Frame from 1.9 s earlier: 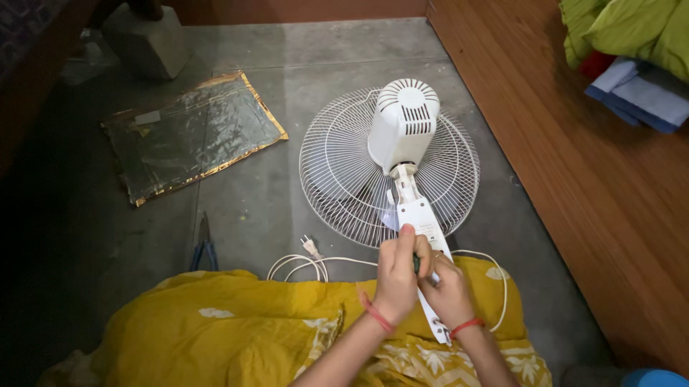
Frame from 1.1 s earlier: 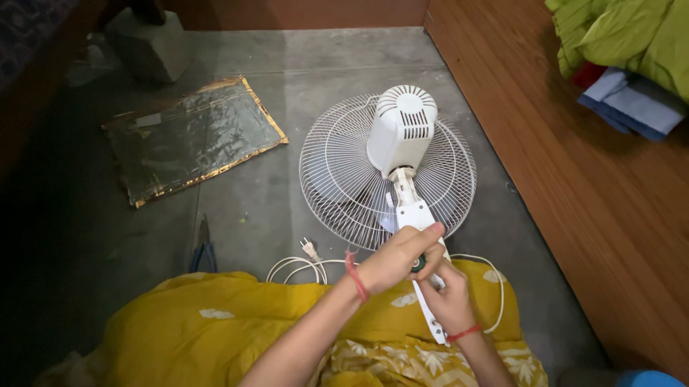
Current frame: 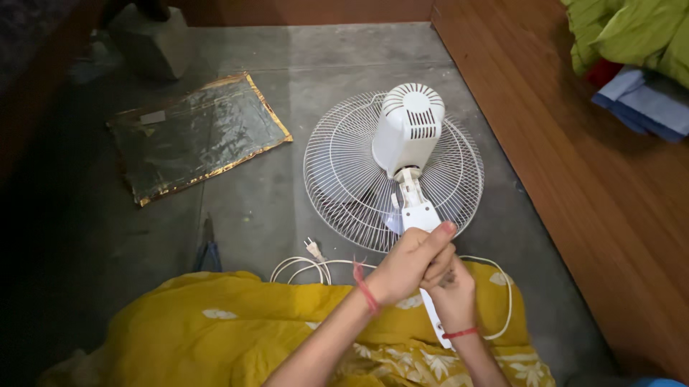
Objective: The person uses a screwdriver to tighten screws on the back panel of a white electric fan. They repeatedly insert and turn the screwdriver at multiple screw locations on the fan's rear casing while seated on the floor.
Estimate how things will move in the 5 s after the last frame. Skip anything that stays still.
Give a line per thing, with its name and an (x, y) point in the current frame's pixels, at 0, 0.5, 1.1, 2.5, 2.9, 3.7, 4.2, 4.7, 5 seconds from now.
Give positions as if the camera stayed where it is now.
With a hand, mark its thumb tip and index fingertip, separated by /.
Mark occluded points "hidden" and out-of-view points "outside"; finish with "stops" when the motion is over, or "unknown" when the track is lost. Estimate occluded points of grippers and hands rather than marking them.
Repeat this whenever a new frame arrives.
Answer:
green-handled screwdriver: hidden (421, 267) (431, 264) (432, 266) (430, 265) (427, 258) (425, 245) (428, 247) (418, 238)
left hand: (447, 224)/(423, 273) (447, 259)/(432, 261) (435, 270)/(422, 258) (440, 273)/(426, 262) (436, 276)/(426, 261) (437, 269)/(416, 260) (438, 255)/(415, 247) (434, 263)/(420, 249) (413, 269)/(438, 239)
right hand: (421, 275)/(429, 264) (422, 265)/(428, 254) (430, 275)/(427, 249) (428, 279)/(426, 247) (430, 277)/(435, 250) (426, 274)/(429, 243) (421, 259)/(429, 245) stops

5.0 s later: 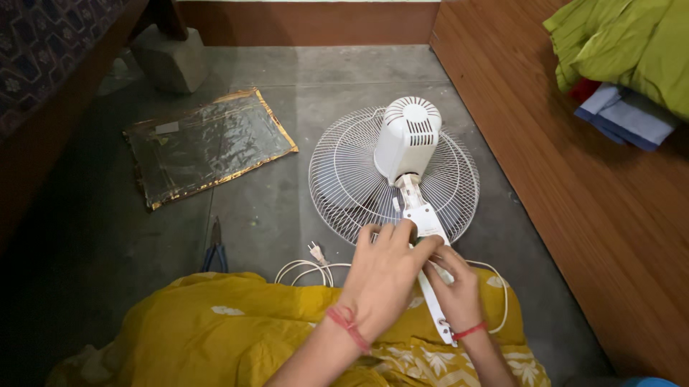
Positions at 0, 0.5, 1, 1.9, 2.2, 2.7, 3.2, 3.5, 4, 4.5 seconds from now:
green-handled screwdriver: (418, 242) (415, 242) (430, 249) (424, 250) stops
left hand: (413, 267)/(437, 239) (418, 266)/(431, 239) (432, 261)/(424, 245) (428, 258)/(425, 243) (421, 280)/(444, 254) (441, 267)/(419, 250) (438, 251)/(413, 250) (439, 258)/(417, 247) (440, 254)/(419, 250) (433, 272)/(434, 255)

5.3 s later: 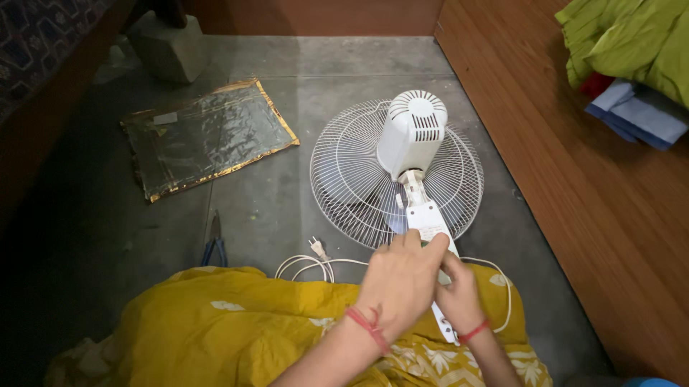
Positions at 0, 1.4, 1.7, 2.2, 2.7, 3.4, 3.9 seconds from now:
green-handled screwdriver: (424, 245) (434, 254) (435, 257) (439, 257) (439, 255) (433, 253) (434, 253)
left hand: (428, 266)/(434, 252) (446, 265)/(431, 242) (433, 268)/(445, 249) (440, 271)/(444, 250) (416, 276)/(435, 246) (425, 277)/(431, 254) (424, 275)/(433, 255)

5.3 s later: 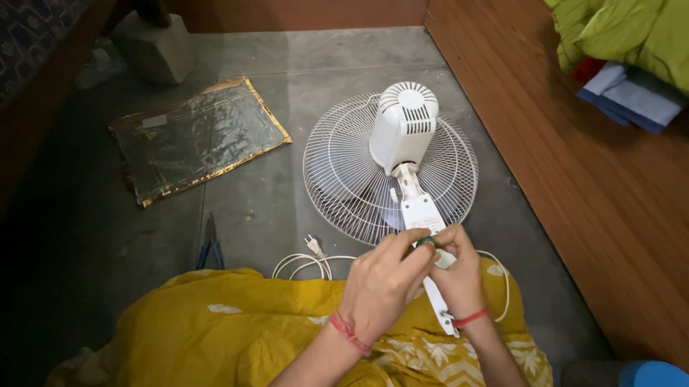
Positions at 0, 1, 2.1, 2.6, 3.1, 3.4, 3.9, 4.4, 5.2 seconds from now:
green-handled screwdriver: (426, 244) hidden (414, 243) (414, 243) (417, 251) (410, 245) (420, 249) (406, 246) (416, 252)
left hand: (429, 263)/(426, 252) (410, 275)/(436, 244) (427, 266)/(433, 238) (404, 271)/(427, 240) (424, 262)/(405, 253) (400, 270)/(424, 231) (425, 260)/(408, 249) (421, 267)/(429, 239) (419, 262)/(417, 239)
right hand: (420, 253)/(434, 242) (426, 265)/(421, 248) (425, 258)/(429, 247) (420, 261)/(422, 238) (418, 260)/(425, 246) (420, 259)/(425, 238) (420, 259)/(428, 245) stops

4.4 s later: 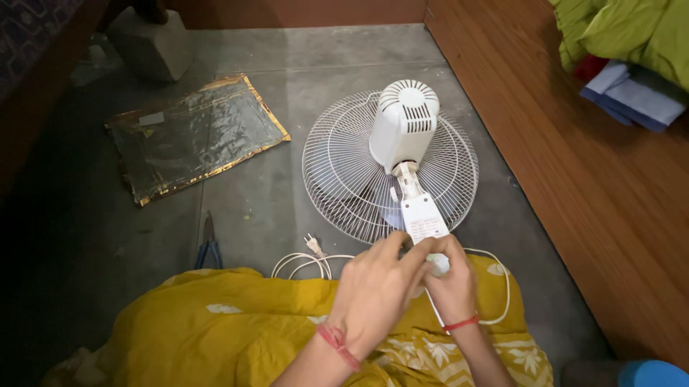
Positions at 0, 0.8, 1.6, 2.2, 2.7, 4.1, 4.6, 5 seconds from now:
green-handled screwdriver: (407, 248) (417, 254) (415, 249) (413, 246) (415, 254) (411, 250) (423, 255) (424, 254)
left hand: (423, 270)/(431, 242) (421, 265)/(419, 242) (421, 272)/(426, 241) (395, 277)/(431, 242) (423, 267)/(408, 250) (403, 282)/(431, 250) (429, 269)/(417, 251) (436, 274)/(423, 242)

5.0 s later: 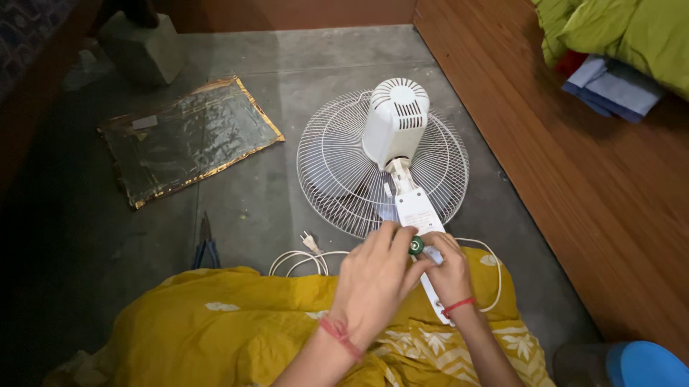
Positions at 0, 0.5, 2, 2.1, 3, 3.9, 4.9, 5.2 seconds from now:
green-handled screwdriver: (416, 246) (409, 247) (422, 226) (423, 226) (443, 225) (446, 225) hidden hidden
left hand: (426, 263)/(413, 233) (401, 279)/(424, 256) (423, 235)/(416, 203) (425, 238)/(417, 206) (445, 238)/(450, 196) (454, 238)/(461, 225) (449, 246)/(461, 224) (445, 246)/(470, 221)
right hand: (423, 255)/(423, 240) (418, 254)/(421, 244) (460, 246)/(465, 220) (460, 246)/(464, 220) (444, 242)/(451, 213) (444, 243)/(450, 218) (452, 243)/(453, 221) (446, 253)/(452, 207)

